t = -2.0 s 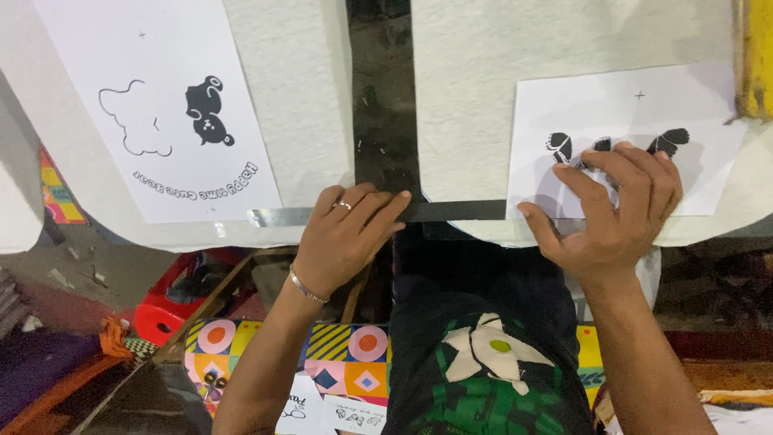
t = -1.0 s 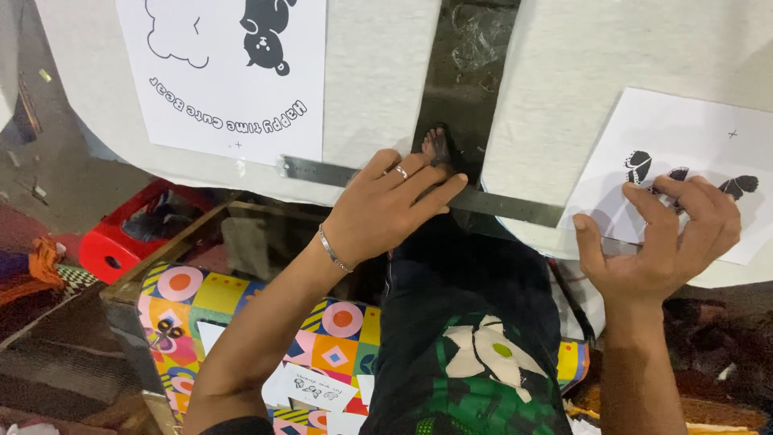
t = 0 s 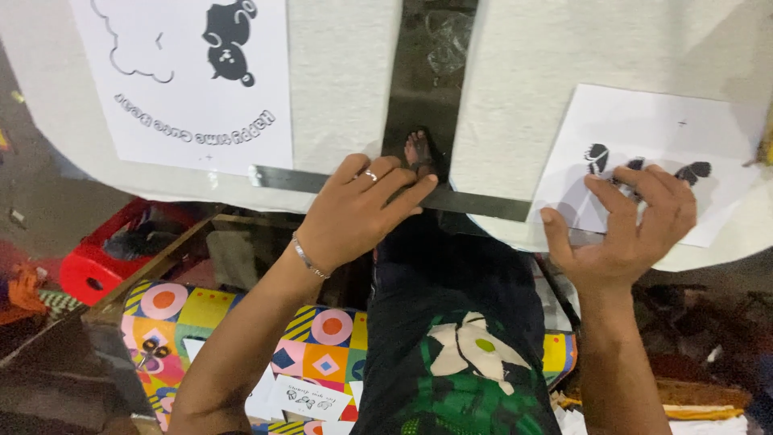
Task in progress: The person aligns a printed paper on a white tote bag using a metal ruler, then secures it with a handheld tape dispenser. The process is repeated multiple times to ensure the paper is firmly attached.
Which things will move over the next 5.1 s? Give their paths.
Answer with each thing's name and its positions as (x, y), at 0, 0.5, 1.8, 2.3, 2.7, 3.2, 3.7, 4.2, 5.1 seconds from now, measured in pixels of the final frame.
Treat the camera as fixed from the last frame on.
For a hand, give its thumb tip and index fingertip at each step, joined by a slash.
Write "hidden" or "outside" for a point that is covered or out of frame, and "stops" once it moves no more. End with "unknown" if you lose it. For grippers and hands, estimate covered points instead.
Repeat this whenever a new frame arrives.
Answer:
metal ruler: (390, 193) (390, 191) (390, 189) (391, 189) (392, 189) (392, 192) (391, 191) (388, 194) outside
paper with butterfly print: (645, 167) (649, 166) (650, 167) (650, 167) (649, 167) (648, 167) (650, 168) (655, 170) (770, 210)
left hand: (421, 192)/(430, 180) (426, 198)/(433, 180) (424, 197)/(434, 179) (424, 197)/(433, 179) (422, 196)/(434, 180) (422, 199)/(432, 181) (422, 198)/(432, 179) (417, 206)/(427, 186) outside
right hand: (550, 210)/(592, 183) (536, 212)/(594, 183) (528, 218)/(547, 188) (529, 216)/(544, 190) (529, 216)/(542, 191) (527, 216)/(542, 191) (528, 214)/(542, 190) (533, 226)/(546, 193) outside

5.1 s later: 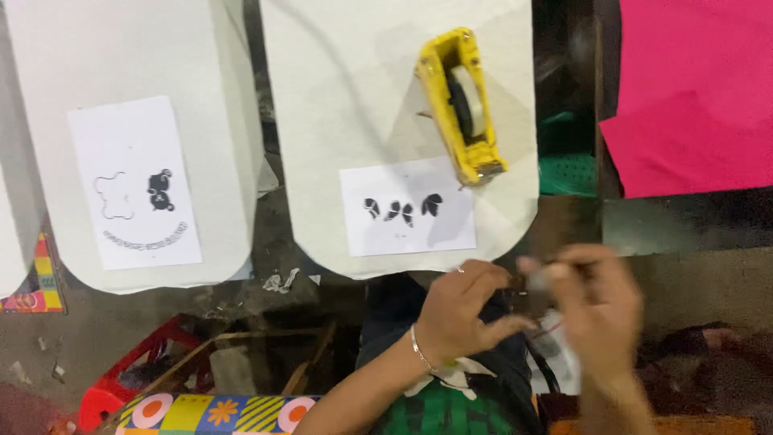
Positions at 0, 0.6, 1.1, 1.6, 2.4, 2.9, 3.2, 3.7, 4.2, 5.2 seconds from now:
metal ruler: (531, 290) (611, 222) (592, 224) (592, 223) (599, 221) (601, 232) (463, 280) (228, 266) (246, 247) (250, 246)
left hand: (525, 312)/(506, 279) (473, 243)/(471, 239) (480, 237)/(474, 238) (481, 234)/(475, 237) (483, 238)/(476, 239) (482, 249)/(467, 245) (450, 284)/(449, 294) (271, 269)/(269, 239) (288, 259)/(286, 236) (291, 254)/(289, 236)
right hand: (551, 266)/(558, 261) (556, 244)/(550, 223) (545, 244)/(549, 224) (544, 242)/(550, 224) (546, 238)/(549, 223) (552, 247)/(557, 232) (459, 289)/(472, 268) (362, 239)/(368, 222) (349, 230)/(355, 222) (349, 235)/(352, 228)

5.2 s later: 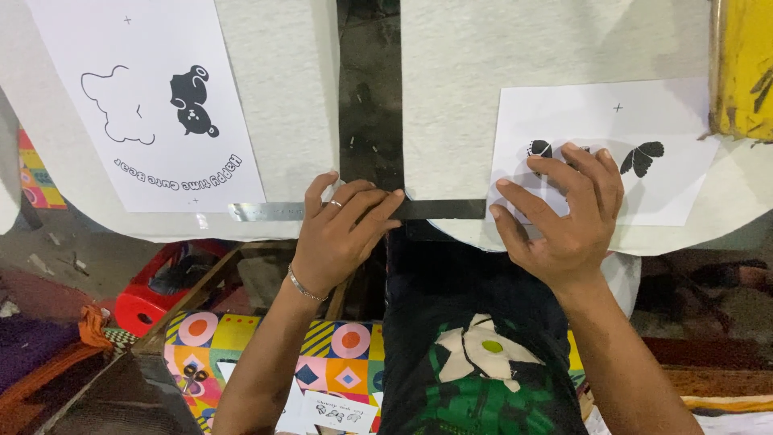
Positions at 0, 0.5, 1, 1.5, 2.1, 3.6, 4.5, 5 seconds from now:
metal ruler: (358, 210) (358, 209) (360, 208) (357, 207) (256, 183) stops
left hand: (400, 215)/(404, 193) (400, 215)/(403, 193) (400, 210)/(397, 193) (397, 210)/(395, 192) (327, 198)/(301, 166) (571, 205)/(550, 134) (573, 210)/(549, 135) (353, 187)/(331, 152)
right hand: (495, 195)/(502, 187) (494, 193)/(500, 186) (494, 194)/(498, 185) (504, 195)/(497, 184) (763, 198)/outside (744, 113)/outside (738, 116)/outside (769, 236)/outside

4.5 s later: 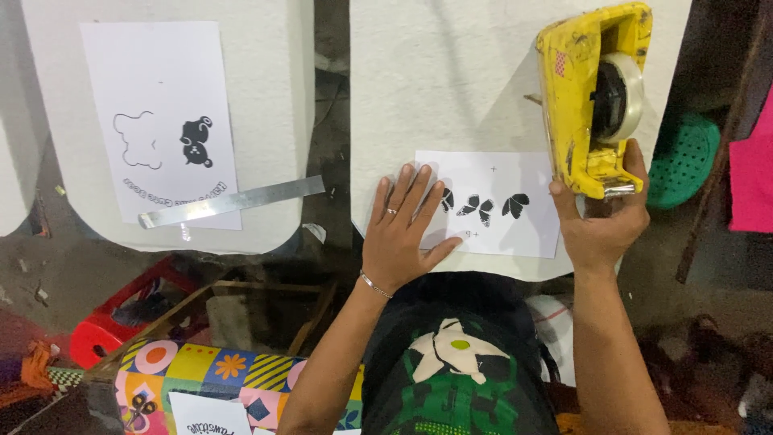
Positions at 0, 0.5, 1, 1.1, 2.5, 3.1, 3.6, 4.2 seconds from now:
metal ruler: (232, 202) (232, 202) (233, 209) (235, 208) (302, 227) stops
left hand: (464, 237)/(442, 182) (306, 210)/(292, 182) (279, 215)/(270, 188) (289, 217)/(281, 182) (313, 235)/(320, 218) (320, 233)/(325, 219) stops
right hand: (561, 179)/(630, 146) (572, 253)/(646, 216) (402, 282)/(417, 262) (376, 283)/(383, 265) (410, 233)/(410, 235) stops

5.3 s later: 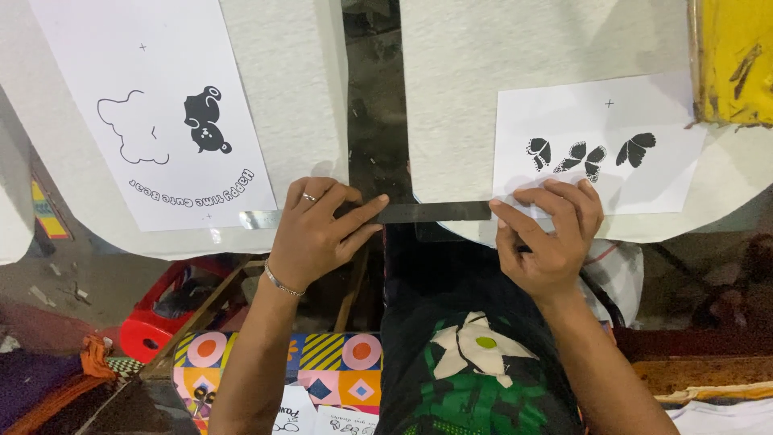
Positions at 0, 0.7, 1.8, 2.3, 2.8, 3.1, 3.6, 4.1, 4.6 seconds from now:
metal ruler: (366, 215) (363, 214) (366, 217) (365, 218) (362, 217) (362, 218) (684, 342) outside outside
left hand: (382, 220)/(384, 202) (381, 220)/(383, 204) (382, 220)/(388, 204) (384, 219)/(386, 205) (384, 218)/(384, 204) (383, 221)/(384, 208) (670, 326)/(651, 321) (685, 196)/(691, 187) (699, 204)/(707, 190)
right hand: (506, 209)/(493, 207) (508, 207)/(490, 207) (512, 207)/(491, 209) (516, 209)/(490, 211) (514, 205)/(489, 211) (516, 207)/(492, 209) (677, 332)/(653, 312) outside outside

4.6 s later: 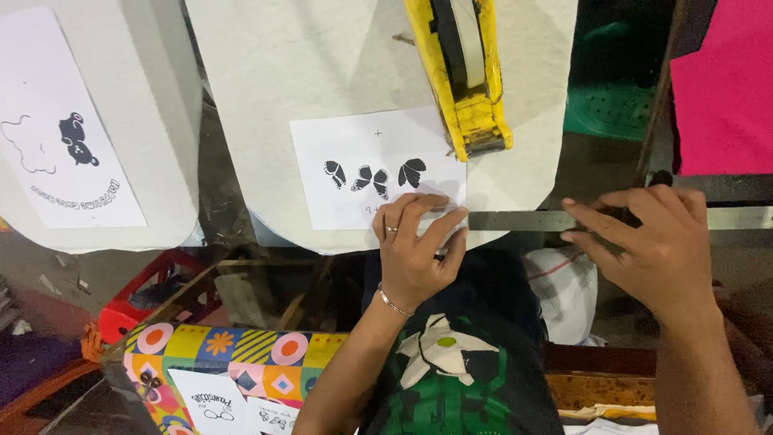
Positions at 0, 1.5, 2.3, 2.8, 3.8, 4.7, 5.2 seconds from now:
metal ruler: (623, 220) (755, 168) (727, 170) (727, 170) (727, 170) (727, 170) (753, 170)
left hand: (463, 224)/(463, 212) (418, 213)/(404, 189) (420, 212)/(382, 160) (421, 212)/(383, 159) (424, 210)/(385, 158) (424, 209)/(386, 158) (435, 222)/(407, 175)
right hand: (568, 226)/(566, 211) (712, 155)/(754, 124) (441, 135)/(514, 87) (446, 134)/(515, 91) (452, 135)/(517, 92) (451, 136)/(518, 92) (718, 159)/(754, 133)

